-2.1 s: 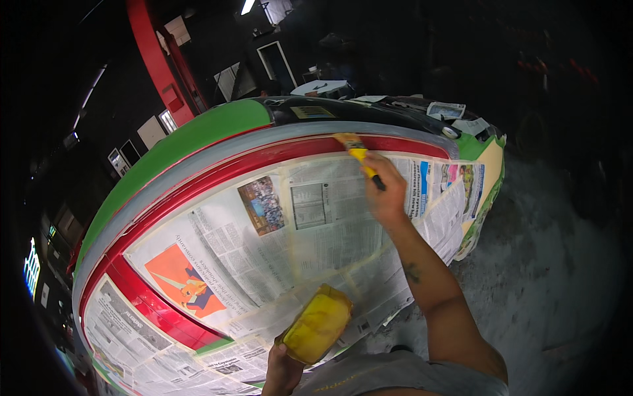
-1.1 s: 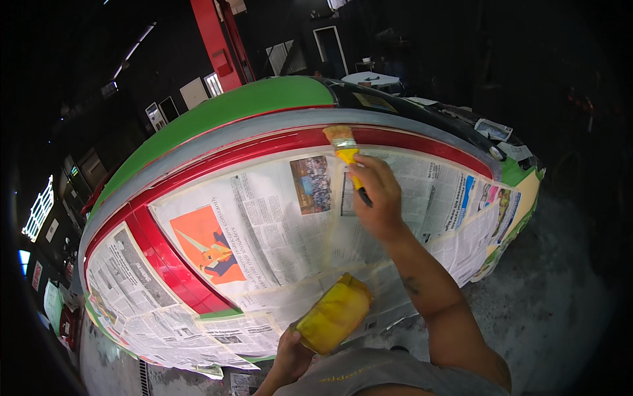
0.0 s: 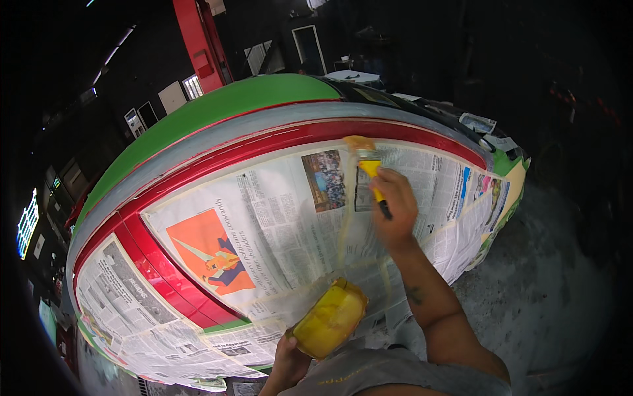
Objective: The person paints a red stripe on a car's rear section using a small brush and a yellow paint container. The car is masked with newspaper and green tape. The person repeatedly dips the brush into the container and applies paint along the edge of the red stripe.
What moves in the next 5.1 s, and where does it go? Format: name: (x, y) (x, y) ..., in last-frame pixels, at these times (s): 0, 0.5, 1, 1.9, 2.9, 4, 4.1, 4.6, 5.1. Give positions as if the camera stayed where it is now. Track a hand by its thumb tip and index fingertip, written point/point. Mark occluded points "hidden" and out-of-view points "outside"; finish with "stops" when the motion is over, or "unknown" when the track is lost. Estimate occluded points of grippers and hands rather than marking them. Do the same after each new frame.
yellow-handled paintbrush: (370, 169) (354, 164) (391, 166) (384, 275) (307, 163) (327, 167) (316, 177) (316, 166) (317, 161)
yellow plastic paint container: (330, 319) (330, 318) (327, 315) (341, 312) (328, 321) (323, 324) stops
left hand: (293, 337)/(310, 317) (294, 338)/(310, 316) (291, 336)/(304, 317) (308, 324)/(317, 314) (291, 337)/(306, 323) (287, 340)/(303, 322) stops
right hand: (371, 188)/(372, 178) (357, 186)/(357, 179) (391, 185)/(396, 173) (405, 268)/(401, 266) (320, 191)/(312, 177) (331, 197)/(326, 181) (328, 202)/(319, 189) (326, 191)/(318, 179) (331, 188)/(322, 177)

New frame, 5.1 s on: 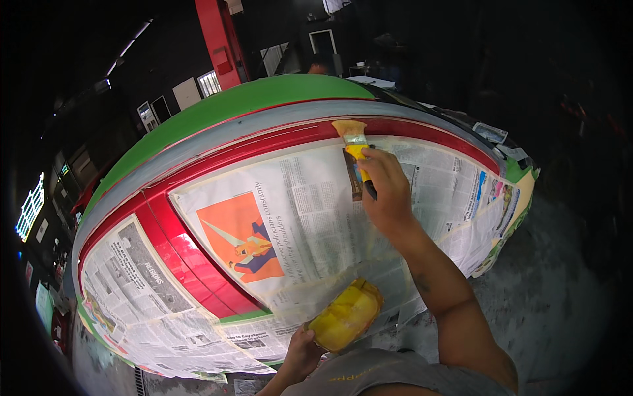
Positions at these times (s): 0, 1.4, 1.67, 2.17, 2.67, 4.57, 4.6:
yellow-handled paintbrush: (357, 152) (388, 164) (402, 162) (394, 152) (408, 155) (390, 191) (379, 185)
yellow plastic paint container: (345, 316) (356, 313) (356, 312) (358, 310) (352, 310) (337, 315) (336, 316)
left hand: (311, 331)/(324, 314) (322, 328)/(337, 311) (324, 326)/(337, 311) (325, 326)/(338, 310) (319, 326)/(333, 309) (300, 328)/(315, 317) (298, 330)/(314, 317)
right hand: (368, 179)/(362, 167) (392, 191)/(389, 178) (409, 181)/(411, 173) (401, 172)/(401, 161) (411, 174)/(412, 166) (400, 218)/(406, 206) (386, 210)/(392, 197)

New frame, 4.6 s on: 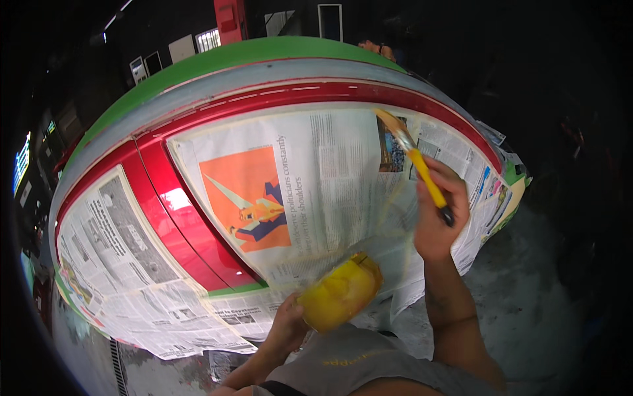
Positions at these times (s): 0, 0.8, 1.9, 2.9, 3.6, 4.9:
yellow-handled paintbrush: (415, 159) (349, 128) (372, 119) (368, 122) (313, 131) (327, 127)
yellow plastic paint container: (339, 293) (326, 293) (326, 300) (327, 300) (315, 299) (322, 298)
left hand: (300, 307)/(313, 292) (287, 308)/(305, 289) (290, 318)/(305, 298) (293, 318)/(306, 298) (281, 319)/(295, 301) (289, 319)/(302, 298)
right hand: (418, 186)/(429, 174) (359, 145)/(359, 133) (371, 144)/(373, 133) (371, 144)/(375, 132) (329, 152)/(317, 138) (339, 148)/(332, 136)

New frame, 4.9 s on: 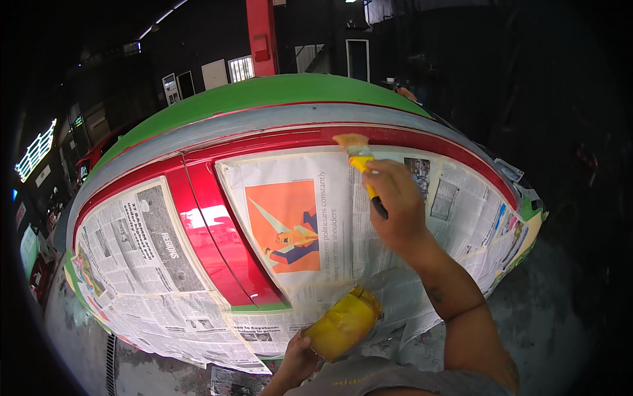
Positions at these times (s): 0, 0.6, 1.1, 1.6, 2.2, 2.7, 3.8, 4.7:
yellow-handled paintbrush: (363, 166) (374, 147) (395, 288) (391, 319) (425, 284) (434, 217) (306, 160) (345, 153)
yellow plastic paint container: (342, 323) (342, 324) (337, 327) (367, 315) (369, 309) (361, 317) (328, 334) (322, 331)
left hand: (308, 339)/(322, 322) (309, 338)/(322, 323) (304, 337)/(315, 325) (334, 325)/(338, 314) (335, 318)/(340, 310) (321, 323)/(332, 314) (290, 335)/(305, 324) (281, 333)/(299, 326)
right hand: (371, 185)/(367, 174) (380, 166)/(381, 155) (410, 300)/(398, 285) (408, 331)/(400, 325) (448, 284)/(441, 281) (446, 237)/(450, 225) (323, 193)/(307, 173) (358, 179)/(351, 163)

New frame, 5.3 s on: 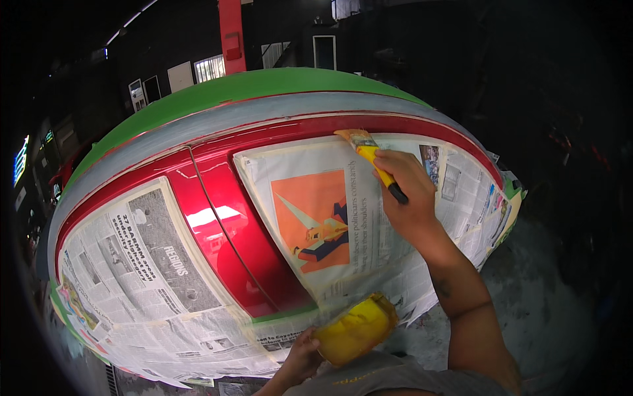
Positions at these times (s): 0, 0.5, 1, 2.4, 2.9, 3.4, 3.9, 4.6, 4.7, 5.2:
yellow-handled paintbrush: (370, 155) (352, 143) (400, 146) (426, 146) (400, 155) (460, 203) (389, 339) (434, 303) (434, 299) (492, 192)
yellow plastic paint container: (355, 330) (356, 328) (348, 327) (371, 316) (381, 317) (367, 326) (364, 327) (371, 320) (372, 316) (373, 313)
left hand: (317, 341)/(327, 328) (318, 340)/(327, 327) (312, 341)/(324, 330) (347, 342)/(348, 323) (358, 341)/(356, 324) (339, 347)/(342, 329) (331, 342)/(335, 328) (335, 326)/(342, 314) (335, 324)/(342, 309) (344, 326)/(347, 306)
right hand: (380, 168)/(380, 156) (362, 167)/(359, 152) (405, 164)/(410, 151) (431, 163)/(437, 152) (402, 179)/(404, 166) (458, 223)/(467, 211) (407, 348)/(394, 343) (451, 310)/(448, 304) (452, 306)/(448, 301) (487, 206)/(494, 199)

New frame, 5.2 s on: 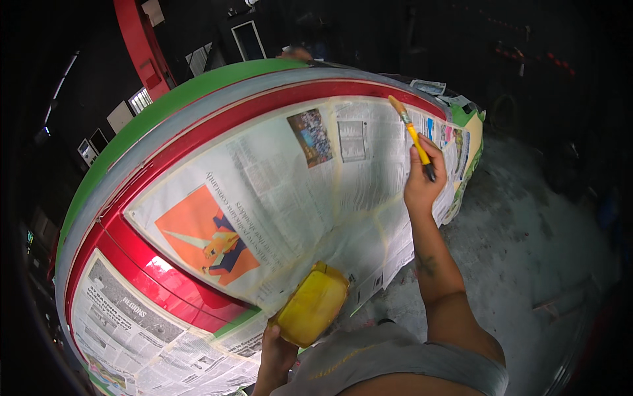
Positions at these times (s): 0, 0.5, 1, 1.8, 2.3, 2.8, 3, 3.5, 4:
yellow-handled paintbrush: (412, 134) (390, 125) (373, 124) (365, 120) (330, 125) (346, 103) (360, 104) (344, 64) (324, 104)
yellow plastic paint container: (313, 305) (333, 290) (344, 280) (335, 285) (327, 291) (324, 298) (323, 299) (319, 305) (310, 310)
left hand: (277, 327)/(290, 301) (304, 316)/(307, 292) (315, 303)/(321, 283) (310, 309)/(311, 286) (302, 317)/(306, 295) (298, 323)/(304, 302) (296, 325)/(304, 303) (289, 333)/(301, 310) (278, 336)/(293, 312)
right hand: (411, 152)/(418, 142) (392, 137)/(393, 129) (377, 138)/(379, 129) (373, 136)/(375, 127) (341, 139)/(339, 129) (356, 119)/(355, 107) (369, 118)/(369, 105) (350, 70)/(346, 63) (340, 109)/(334, 100)

